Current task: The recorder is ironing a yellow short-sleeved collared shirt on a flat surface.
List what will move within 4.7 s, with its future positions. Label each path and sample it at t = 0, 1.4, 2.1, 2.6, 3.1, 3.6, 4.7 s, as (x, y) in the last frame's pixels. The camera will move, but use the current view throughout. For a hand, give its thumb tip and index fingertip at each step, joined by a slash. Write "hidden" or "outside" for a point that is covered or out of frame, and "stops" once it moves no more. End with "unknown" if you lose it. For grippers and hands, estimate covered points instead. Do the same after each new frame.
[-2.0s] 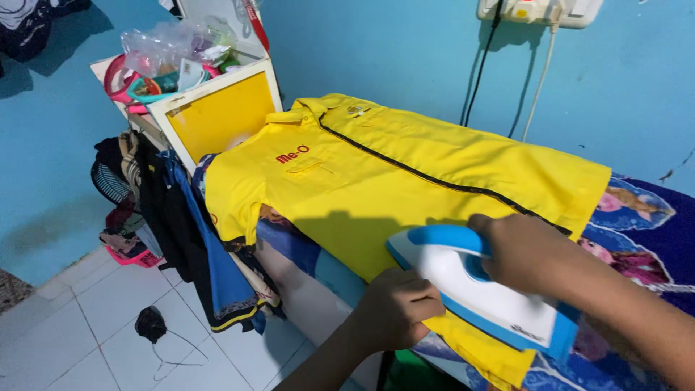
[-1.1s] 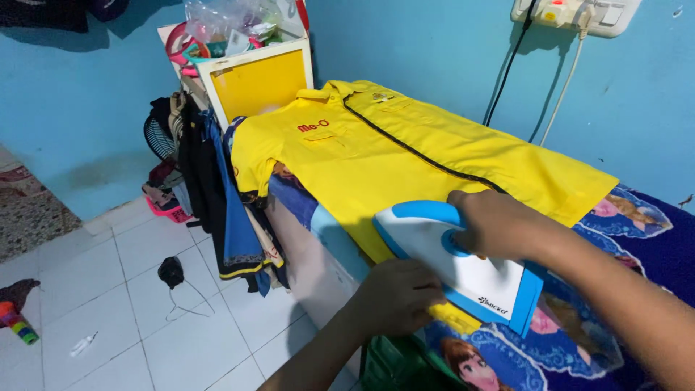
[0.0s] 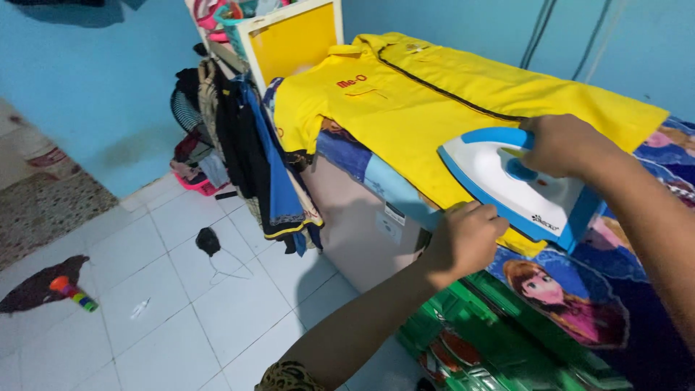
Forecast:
blue and white clothes iron: (519, 185) (587, 172) (610, 184) (645, 131) (615, 58) (510, 39) (424, 41)
left hand: (491, 234)/(491, 234) (528, 201)/(493, 160) (524, 206)/(490, 162) (532, 190)/(498, 151) (534, 137)/(496, 111) (463, 70)/(441, 55) (394, 58)/(386, 55)
right hand: (525, 162)/(523, 135) (610, 148)/(596, 125) (625, 162)/(621, 148) (670, 109)/(668, 79) (632, 38)/(629, 10) (517, 23)/(514, 11) (429, 25)/(426, 23)

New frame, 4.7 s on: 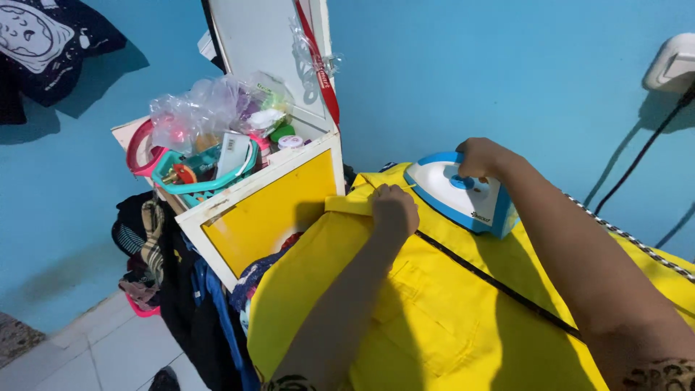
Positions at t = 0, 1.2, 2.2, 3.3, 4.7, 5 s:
blue and white clothes iron: (460, 192) (452, 198) (445, 205) (466, 207) (473, 191) (521, 215)
left hand: (416, 209)/(404, 203) (404, 212)/(403, 210) (398, 212)/(397, 214) (416, 226)/(414, 224) (457, 229)/(434, 200) (451, 232)/(430, 202)
right hand: (468, 175)/(460, 165) (453, 179)/(446, 163) (448, 185)/(436, 170) (469, 186)/(454, 169) (482, 175)/(467, 161) (530, 200)/(511, 180)

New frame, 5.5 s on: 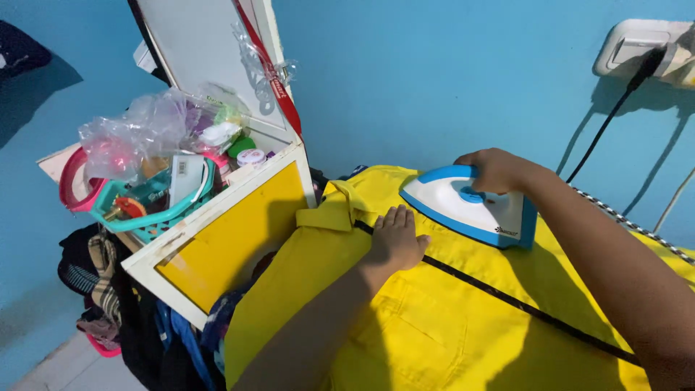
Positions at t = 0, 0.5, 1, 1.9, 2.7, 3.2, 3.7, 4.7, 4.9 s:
blue and white clothes iron: (470, 205) (497, 221) (475, 222) (473, 248) (455, 247) (431, 238) (493, 268) (494, 267) (517, 276)
left hand: (427, 236)/(408, 208) (420, 242)/(403, 216) (411, 253)/(400, 227) (385, 240)/(378, 244) (355, 232)/(356, 229) (364, 229)/(367, 217) (408, 265)/(395, 235) (403, 268)/(386, 238) (403, 268)/(386, 238)
right hand: (473, 192)/(453, 172) (502, 207)/(483, 182) (479, 202)/(455, 184) (473, 228)/(450, 203) (459, 226)/(430, 202) (432, 219)/(409, 195) (494, 248)/(469, 224) (500, 247)/(471, 217) (522, 257)/(490, 225)

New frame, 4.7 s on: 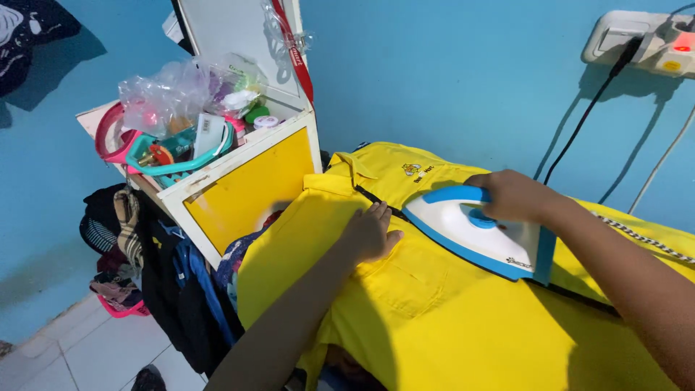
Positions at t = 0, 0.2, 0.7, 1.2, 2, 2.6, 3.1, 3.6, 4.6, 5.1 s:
blue and white clothes iron: (480, 230) (500, 238) (523, 227) (507, 214) (531, 212) (526, 199) (535, 195) (510, 177) (552, 197) (545, 208)
left hand: (400, 234)/(386, 209) (399, 235)/(386, 209) (434, 248)/(429, 222) (448, 253)/(444, 225) (482, 268)/(466, 230) (483, 270)/(468, 231) (494, 215)/(470, 186) (491, 219)/(467, 191) (485, 223)/(462, 194) (479, 231)/(452, 200)
right hand: (485, 211)/(462, 187) (504, 220)/(479, 194) (519, 206)/(507, 187) (514, 197)/(494, 174) (538, 194)/(521, 169) (536, 182)/(522, 155) (545, 178)/(532, 155) (522, 163)/(508, 144) (560, 183)/(534, 168) (553, 191)/(530, 172)

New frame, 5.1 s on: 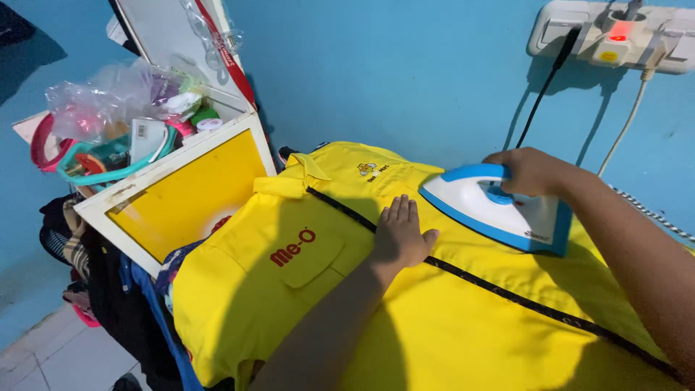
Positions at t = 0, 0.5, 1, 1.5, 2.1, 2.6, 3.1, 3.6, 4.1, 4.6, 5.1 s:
blue and white clothes iron: (497, 206) (459, 213) (469, 224) (455, 235) (436, 240) (531, 278) (589, 298) (622, 304) (622, 303) (613, 301) (648, 308)
left hand: (434, 231)/(410, 200) (416, 240)/(393, 211) (397, 236)/(381, 207) (380, 233)/(365, 202) (392, 203)/(361, 189) (413, 235)/(386, 213) (443, 278)/(420, 241) (452, 285)/(436, 249) (530, 337)/(486, 286) outside/(577, 330) (585, 348)/(518, 291)
right hand: (503, 190)/(483, 170) (467, 195)/(444, 176) (477, 204)/(452, 183) (458, 217)/(438, 191) (439, 220)/(417, 197) (536, 255)/(503, 221) (592, 276)/(547, 237) (623, 280)/(579, 241) (623, 281)/(578, 247) (622, 278)/(579, 238) (663, 287)/(614, 243)

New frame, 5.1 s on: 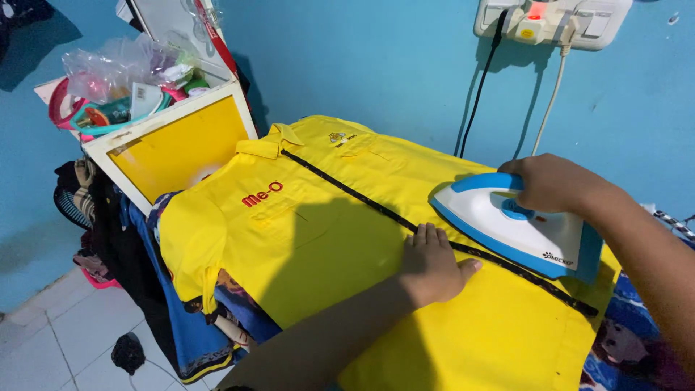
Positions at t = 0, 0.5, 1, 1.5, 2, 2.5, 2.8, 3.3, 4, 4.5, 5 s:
blue and white clothes iron: (517, 223) (523, 216) (549, 220) (568, 218) (545, 205) (560, 195) (574, 198) (580, 193) (584, 198) (552, 201) (571, 228)
left hand: (477, 260)/(438, 224) (486, 269)/(455, 233) (500, 279)/(484, 239) (501, 281)/(488, 238) (540, 303)/(532, 263) (545, 312)/(543, 271) (554, 282)/(542, 260) (545, 267)/(527, 228) (543, 272)/(524, 231) (533, 290)/(515, 244) (524, 308)/(507, 259)
right hand: (523, 203)/(500, 177) (525, 196)/(506, 173) (558, 201)/(531, 179) (582, 197)/(553, 174) (555, 187)/(526, 164) (569, 177)/(550, 151) (584, 179)/(563, 152) (592, 177)/(575, 150) (602, 181)/(576, 156) (562, 185)/(540, 161) (581, 207)/(549, 184)

